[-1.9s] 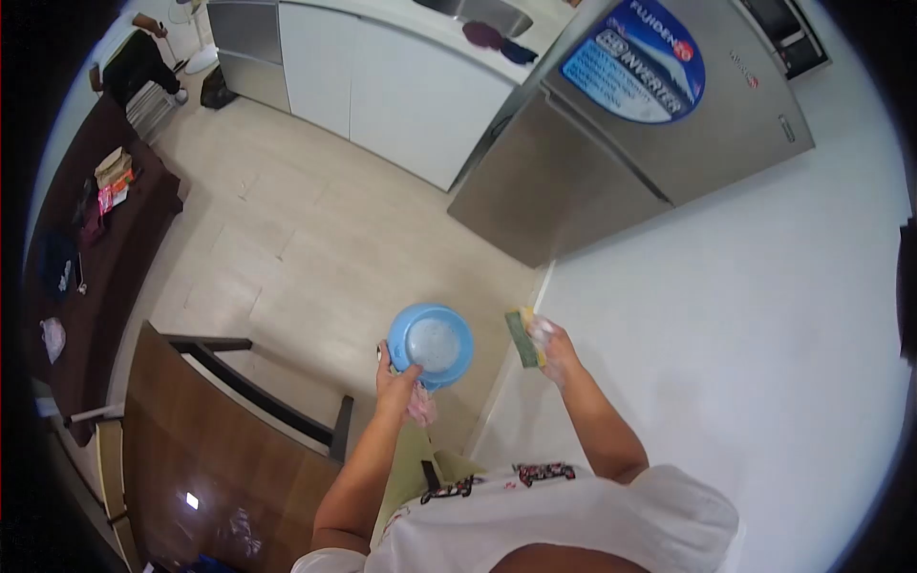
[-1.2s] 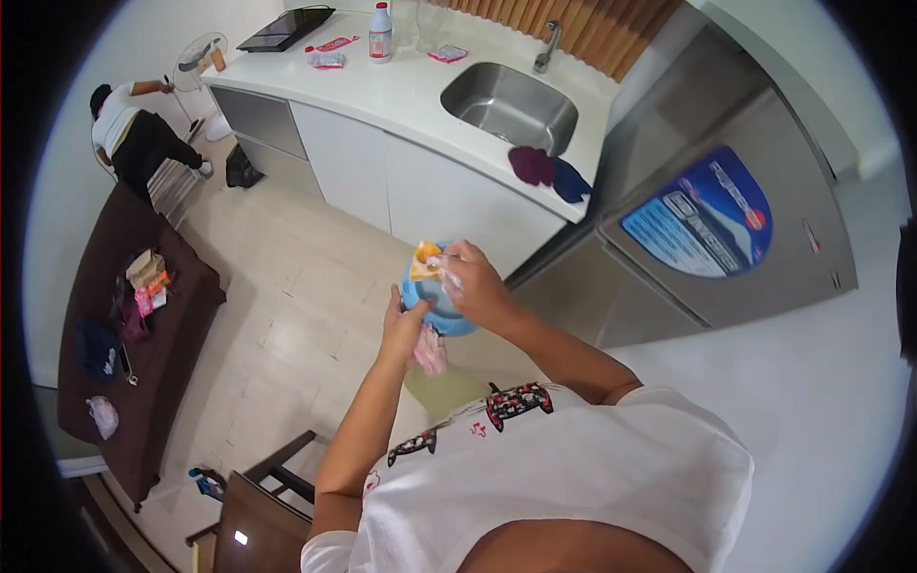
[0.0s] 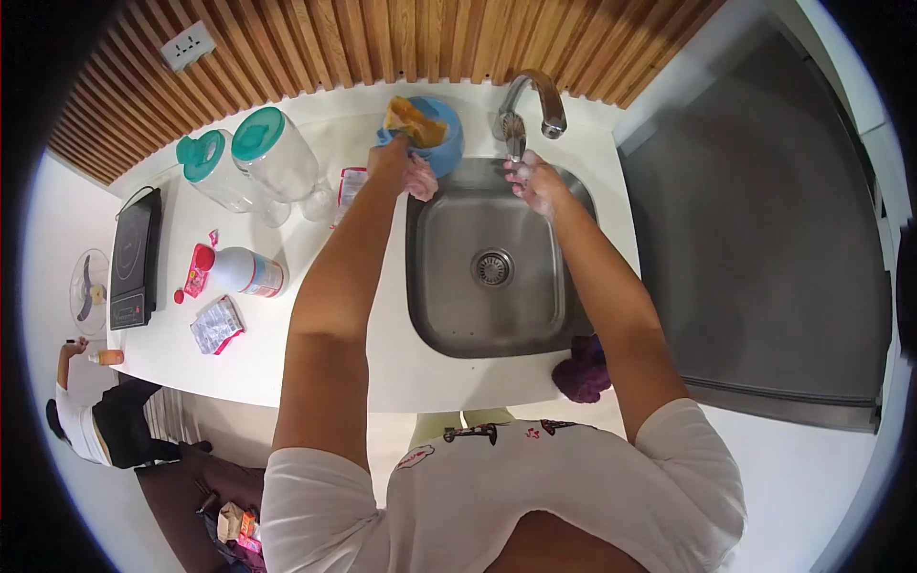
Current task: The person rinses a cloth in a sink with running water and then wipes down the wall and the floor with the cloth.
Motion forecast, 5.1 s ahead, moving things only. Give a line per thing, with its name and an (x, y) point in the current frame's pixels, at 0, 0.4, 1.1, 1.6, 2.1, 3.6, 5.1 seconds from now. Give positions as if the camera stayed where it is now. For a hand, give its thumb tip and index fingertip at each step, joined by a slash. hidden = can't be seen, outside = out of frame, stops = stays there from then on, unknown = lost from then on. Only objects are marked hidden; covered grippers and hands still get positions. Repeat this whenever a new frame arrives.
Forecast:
blue plastic bowl: (424, 138) (423, 142) (410, 190) (420, 216) (475, 260) hidden hidden
yellow and green sponge: (414, 122) (415, 127) (403, 177) (413, 204) (467, 247) hidden hidden
pink cloth: (420, 179) (418, 192) (411, 256) (400, 282) (424, 316) (473, 192) (522, 216)
left hand: (401, 130)/(400, 139) (401, 144)/(396, 150) (389, 202)/(378, 190) (394, 227)/(390, 216) (438, 265)/(437, 248) (487, 202)/(489, 209) (522, 203)/(520, 196)
right hand: (509, 165)/(504, 154) (524, 147)/(510, 142) (466, 214)/(465, 212) (478, 189)/(498, 202) (486, 178)/(488, 191) (488, 175)/(481, 176) (525, 185)/(534, 183)

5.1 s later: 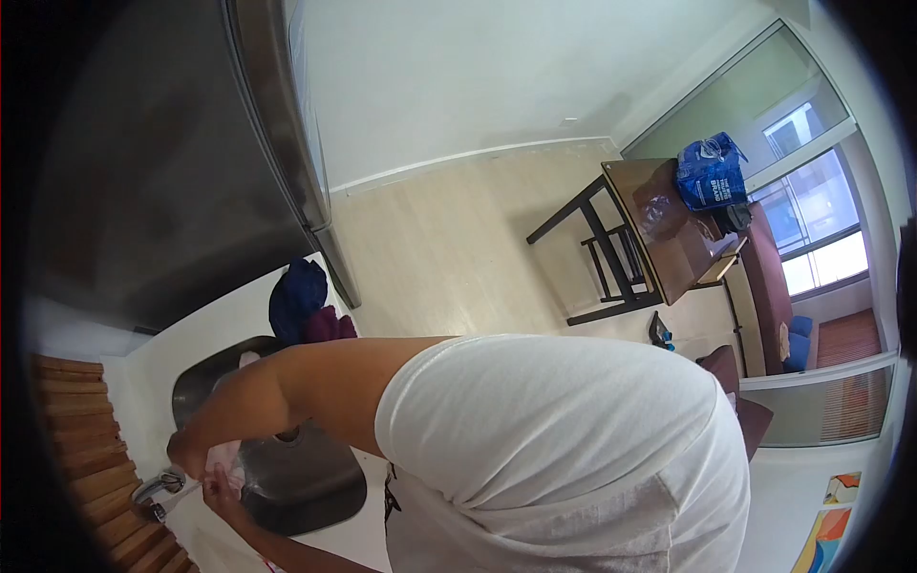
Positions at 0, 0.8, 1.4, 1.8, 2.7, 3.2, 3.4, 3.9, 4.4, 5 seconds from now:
pink cloth: (223, 461) (213, 451) (221, 477) (221, 484) (237, 464) (217, 448) (228, 460) (228, 469) (260, 489) (277, 491)
left hand: (214, 468)/(211, 460) (196, 477)/(200, 461) (187, 479)/(192, 456) (210, 467)/(211, 456) (232, 465)/(222, 480) (219, 466)/(197, 463) (216, 487)/(206, 469) (203, 469)/(203, 457) (215, 480)/(198, 468) (200, 499)/(194, 490)
right hand: (202, 483)/(195, 466) (213, 512)/(210, 503) (202, 450)/(210, 467) (213, 504)/(211, 498) (208, 472)/(214, 460) (207, 420)/(220, 417) (213, 445)/(222, 446) (195, 474)/(215, 490) (261, 510)/(259, 505) (300, 503)/(285, 487)

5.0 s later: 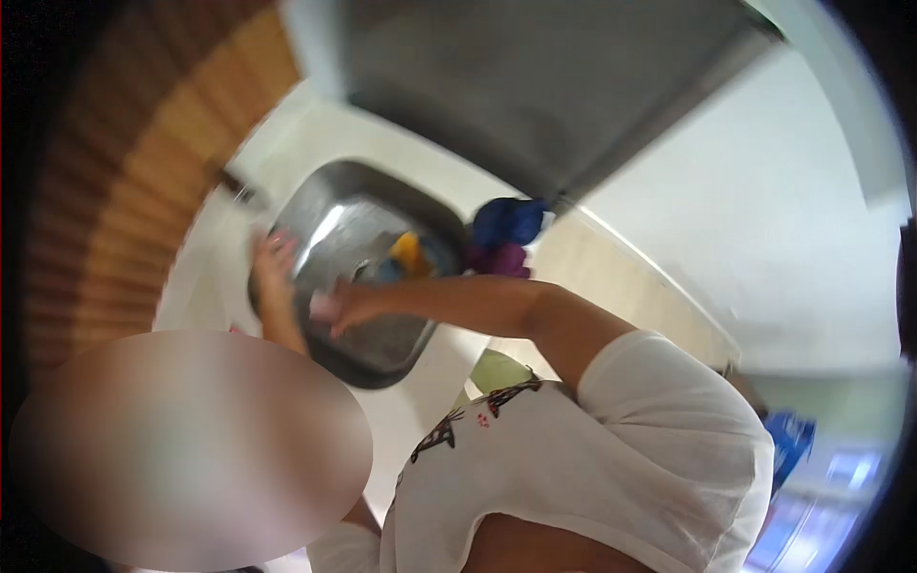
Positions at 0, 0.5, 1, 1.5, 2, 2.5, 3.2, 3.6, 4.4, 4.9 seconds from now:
pink cloth: (324, 307) (383, 321) (660, 249) (742, 304) (760, 305) (758, 317) (812, 299) (806, 295) hidden hidden
chrome faucet handle: (252, 198) (262, 202) (563, 295) hidden hidden hidden hidden hidden hidden hidden
left hand: (262, 235)/(260, 226) (275, 198)/(268, 214) (649, 267)/(644, 232) (691, 281)/(696, 260) (748, 294)/(745, 291) (778, 318)/(769, 323) (809, 289)/(798, 295) (814, 284)/(805, 287) unknown
right hand: (331, 333)/(330, 311) (392, 312)/(386, 299) (688, 246)/(687, 240) (781, 317)/(780, 312) (785, 296)/(781, 293) (758, 327)/(741, 324) (812, 288)/(815, 298) (811, 288)/(812, 293) unknown

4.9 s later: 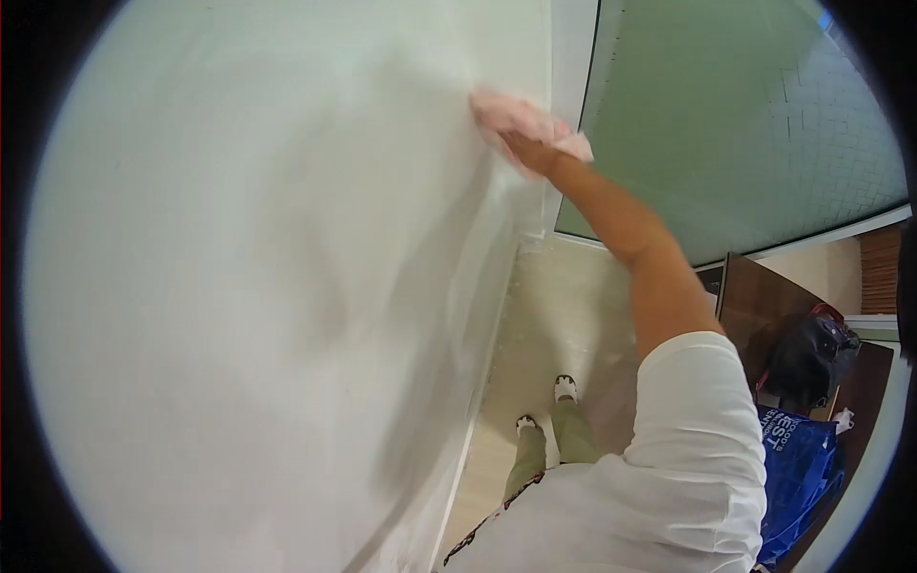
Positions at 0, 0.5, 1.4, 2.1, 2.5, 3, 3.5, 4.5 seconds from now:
pink cloth: hidden (420, 338) (392, 499) (461, 220) (493, 112) (409, 482) (449, 216) (466, 157)

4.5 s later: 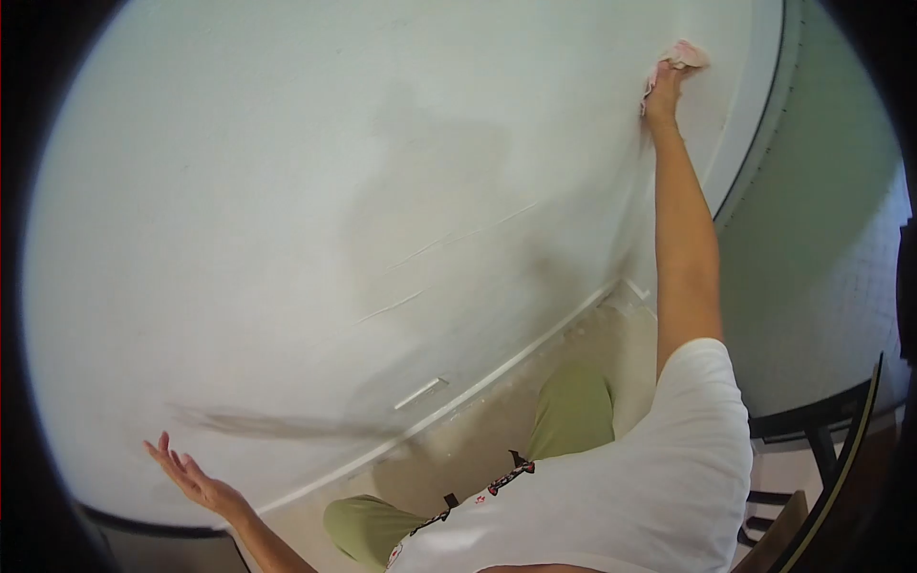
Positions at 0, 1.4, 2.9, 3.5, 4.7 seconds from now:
pink cloth: (672, 72) (396, 389) (481, 346) (602, 280) (539, 348)
left hand: (177, 454)/(146, 438) (303, 377)/(261, 347) (360, 313)/(318, 264) (354, 310)/(284, 271) (346, 302)/(281, 262)
right hand: (657, 55)/(675, 44) (389, 392)/(374, 379) (456, 337)/(482, 324) (606, 261)/(598, 271) (547, 330)/(544, 330)

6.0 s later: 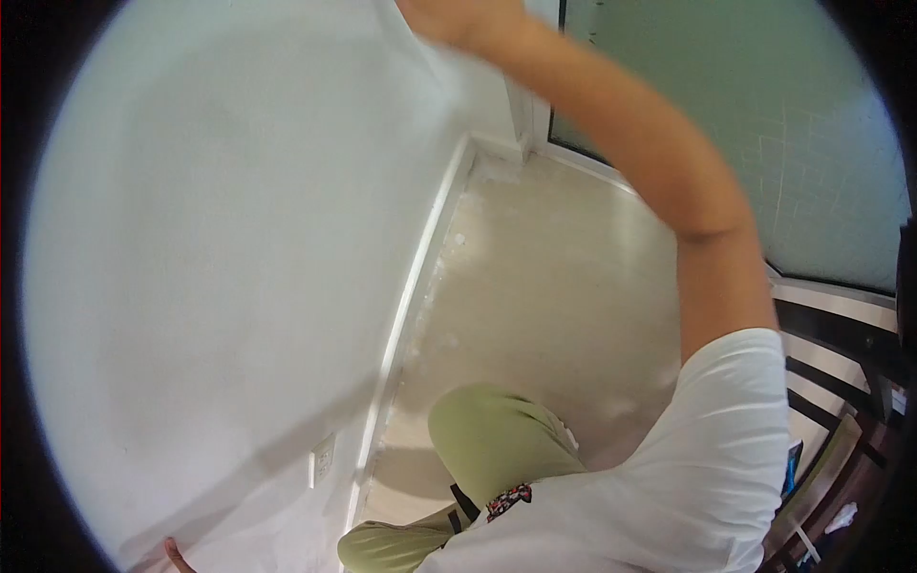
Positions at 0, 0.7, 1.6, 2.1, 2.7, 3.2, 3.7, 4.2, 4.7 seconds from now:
pink cloth: hidden (564, 237) (505, 184) (475, 253) (429, 361) (418, 417) (394, 475) (393, 512) (378, 511)

